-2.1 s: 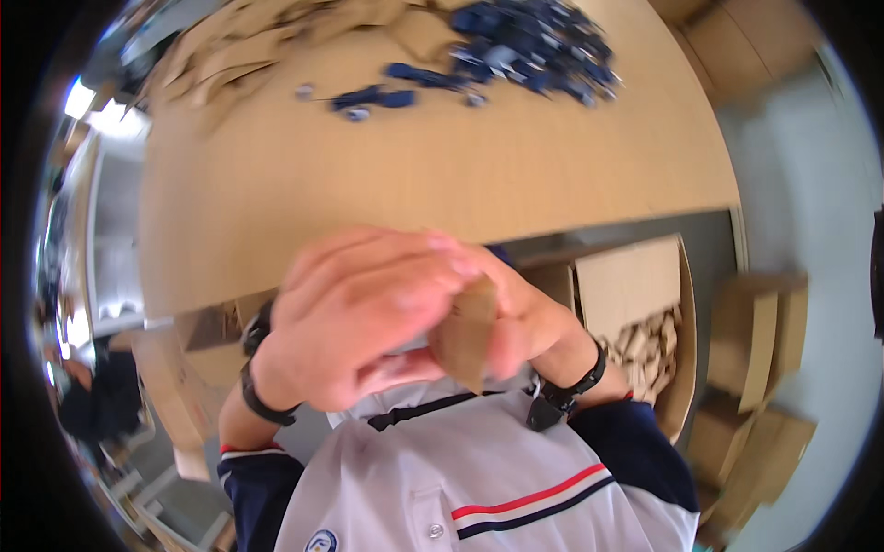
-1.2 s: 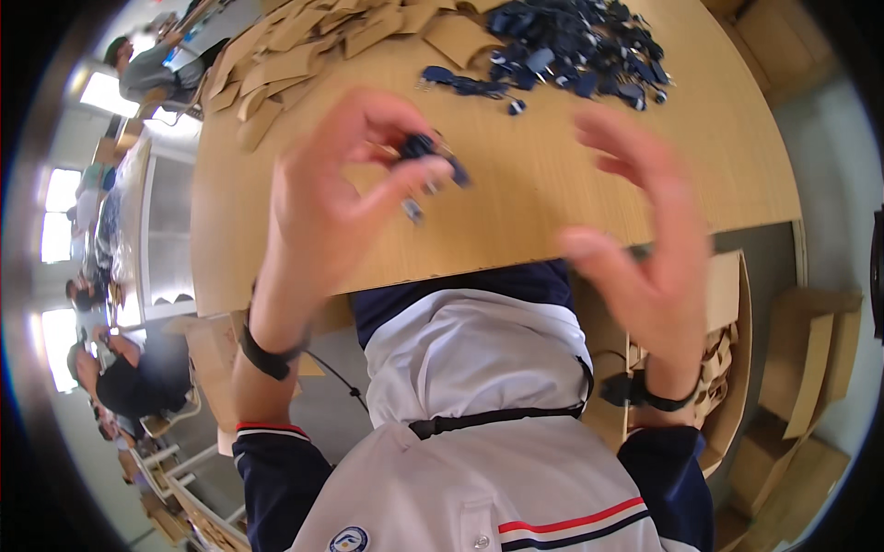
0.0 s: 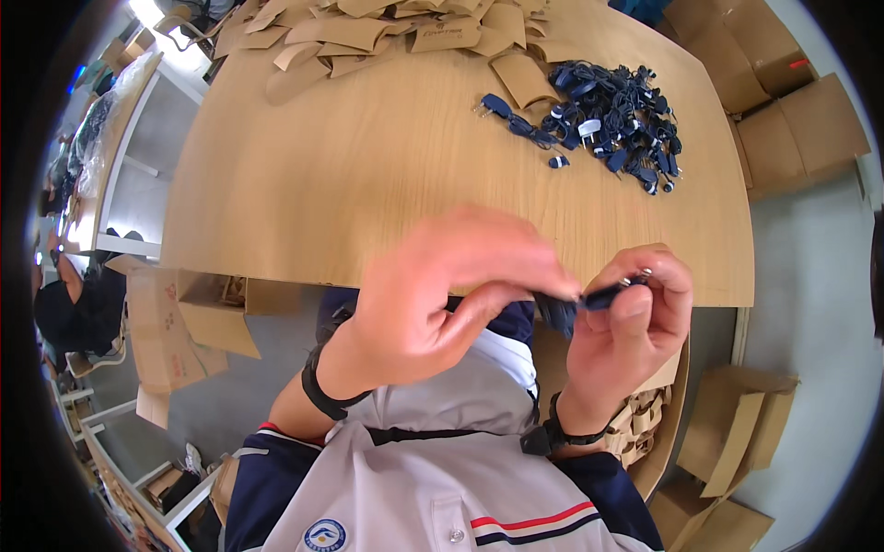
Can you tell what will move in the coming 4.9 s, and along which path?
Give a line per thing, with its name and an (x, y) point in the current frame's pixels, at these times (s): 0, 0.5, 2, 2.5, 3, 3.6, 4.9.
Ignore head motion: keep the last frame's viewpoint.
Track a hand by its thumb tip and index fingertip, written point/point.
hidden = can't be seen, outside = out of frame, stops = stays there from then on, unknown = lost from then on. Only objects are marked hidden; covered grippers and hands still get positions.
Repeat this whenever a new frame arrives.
coiled navy earphones: (569, 306) (539, 284) (761, 152) (691, 230) (523, 279) hidden hidden
brown cardboard pillow box: (522, 79) (522, 79) (469, 62) (538, 210) (484, 277) (468, 299) (581, 194)
left hand: (502, 274)/(558, 255) (514, 271)/(548, 228) (443, 78)/(456, 57) (581, 231)/(567, 206) (554, 322)/(572, 253) (514, 328)/(535, 300) (537, 316)/(557, 283)
right hand: (615, 294)/(644, 250) (532, 300)/(539, 265) (774, 129)/(790, 102) (704, 206)/(741, 156) (579, 261)/(529, 245) (493, 342)/(486, 291) (602, 311)/(621, 273)

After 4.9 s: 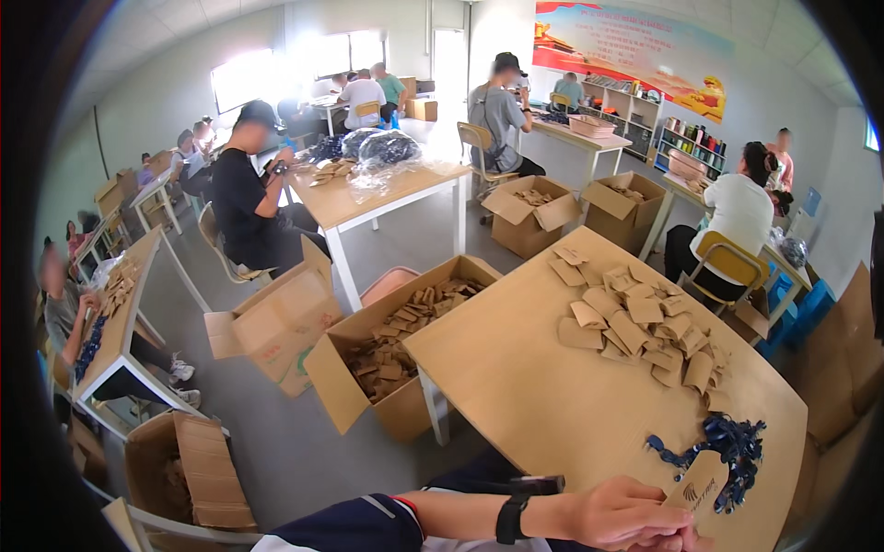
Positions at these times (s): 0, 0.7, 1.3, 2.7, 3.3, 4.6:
brown cardboard pillow box: (698, 489) (638, 509) (636, 548) (659, 501) (632, 531) hidden
left hand: (666, 523)/(679, 513) (627, 526)/(619, 520) (636, 547)/(654, 503) (656, 495)/(668, 492) (629, 509)/(636, 520) (574, 488)/(610, 436)
right hand: (674, 542)/(690, 529) (608, 519)/(604, 507) (597, 538)/(617, 518) (655, 507)/(668, 494) (605, 529)/(628, 505) unknown

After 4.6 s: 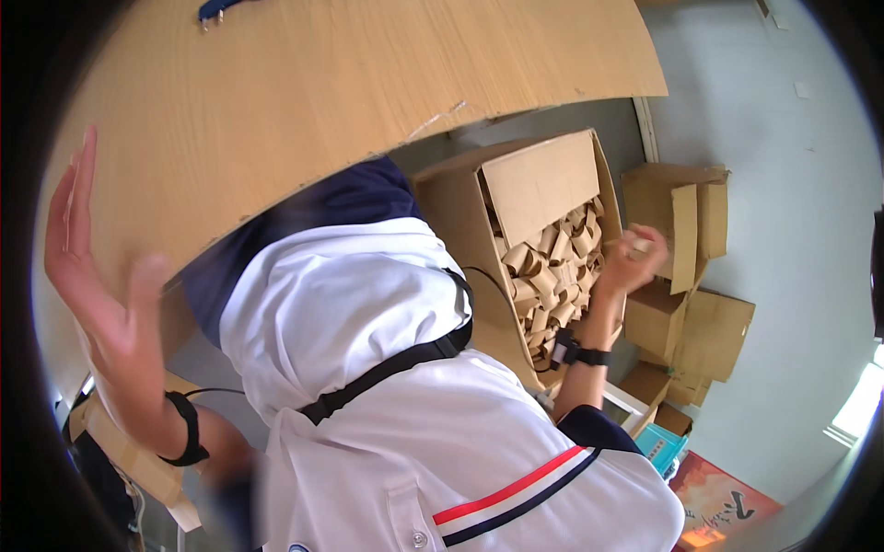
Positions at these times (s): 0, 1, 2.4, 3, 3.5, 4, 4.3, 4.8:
coiled navy earphones: (218, 7) hidden (145, 70) hidden hidden hidden hidden hidden
brown cardboard pillow box: hidden hidden hidden hidden hidden hidden (128, 210) (50, 313)

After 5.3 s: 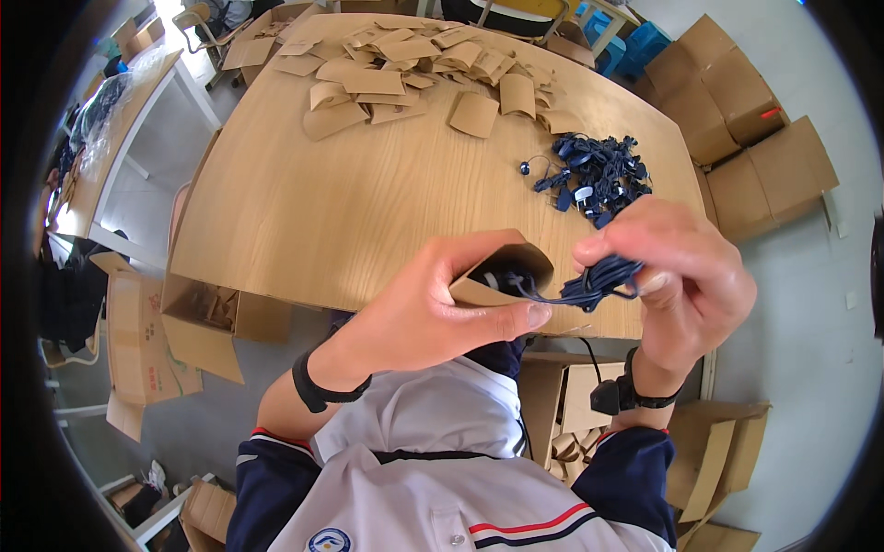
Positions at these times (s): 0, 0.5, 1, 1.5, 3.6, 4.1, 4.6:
coiled navy earphones: (602, 280) (517, 281) (495, 298) (529, 301) (620, 181) (548, 323) (487, 308)
brown cardboard pillow box: (497, 279) (485, 287) (463, 301) (468, 303) (435, 251) (480, 304) (449, 312)
left hand: (547, 319)/(536, 293) (533, 318)/(530, 292) (505, 330)/(507, 304) (490, 336)/(488, 304) (439, 266)/(445, 236) (509, 331)/(518, 287) (520, 341)/(527, 309)
right hand: (650, 280)/(620, 231) (533, 286)/(521, 268) (509, 308)/(503, 285) (559, 313)/(554, 281) (615, 190)/(648, 136) (587, 339)/(604, 279) (499, 305)/(495, 291)

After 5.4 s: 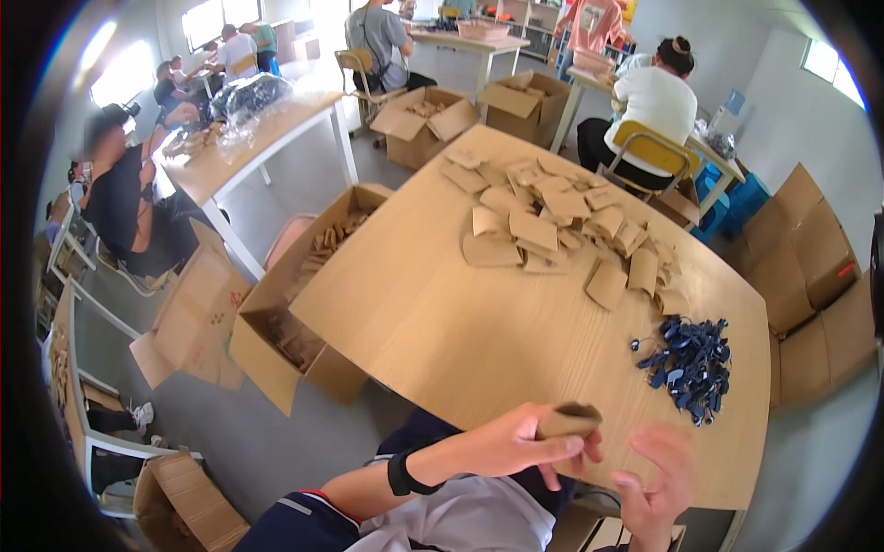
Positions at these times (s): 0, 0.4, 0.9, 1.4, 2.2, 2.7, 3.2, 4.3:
brown cardboard pillow box: (568, 425) (638, 421) (636, 448) (622, 482) (606, 504) (653, 468) (617, 470) (620, 508)
left hand: (583, 441)/(597, 441) (629, 420)/(637, 387) (619, 481)/(635, 474) (609, 476)/(626, 464) (606, 516)/(636, 456) (611, 483)/(647, 474) (603, 486)/(662, 448) (625, 492)/(633, 491)
right hand: (602, 474)/(641, 440) (600, 468)/(623, 459) (625, 508)/(633, 485) (613, 486)/(588, 476) (579, 499)/(586, 483) (633, 464)/(638, 431) (623, 472)/(631, 473) (598, 479)/(614, 459)

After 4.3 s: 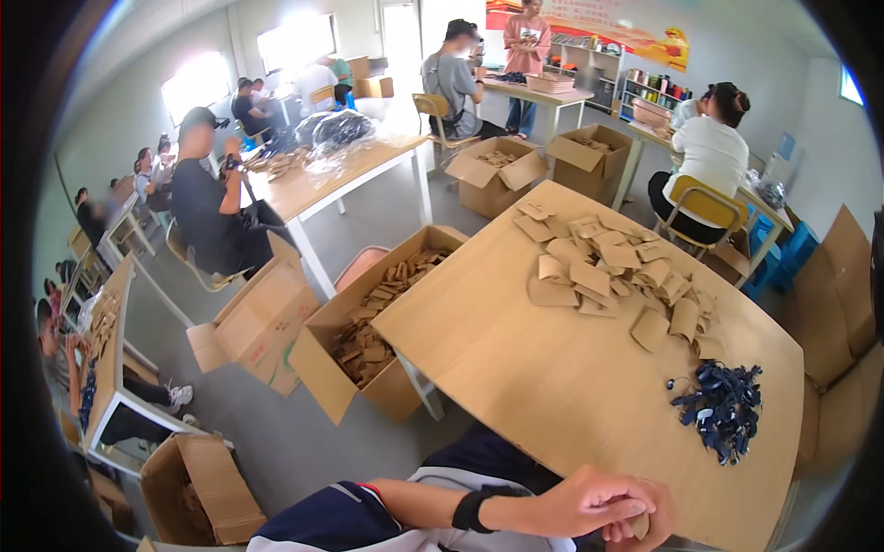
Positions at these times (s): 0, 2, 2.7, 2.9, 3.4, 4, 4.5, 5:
coiled navy earphones: hidden (687, 424) (646, 509) (659, 514) (704, 472) (699, 468) (729, 454) (767, 437)
left hand: (642, 503)/(649, 506) (663, 412)/(683, 400) (642, 501)/(648, 501) (646, 506)/(643, 511) (695, 467)/(685, 469) (672, 482)/(683, 457) (641, 339)/(655, 333) (637, 337)/(660, 334)
right hand: (621, 497)/(637, 479) (679, 442)/(713, 409) (641, 512)/(660, 489) (660, 513)/(679, 498) (691, 486)/(719, 473) (703, 477)/(701, 460) (735, 463)/(741, 444) (771, 442)/(792, 419)

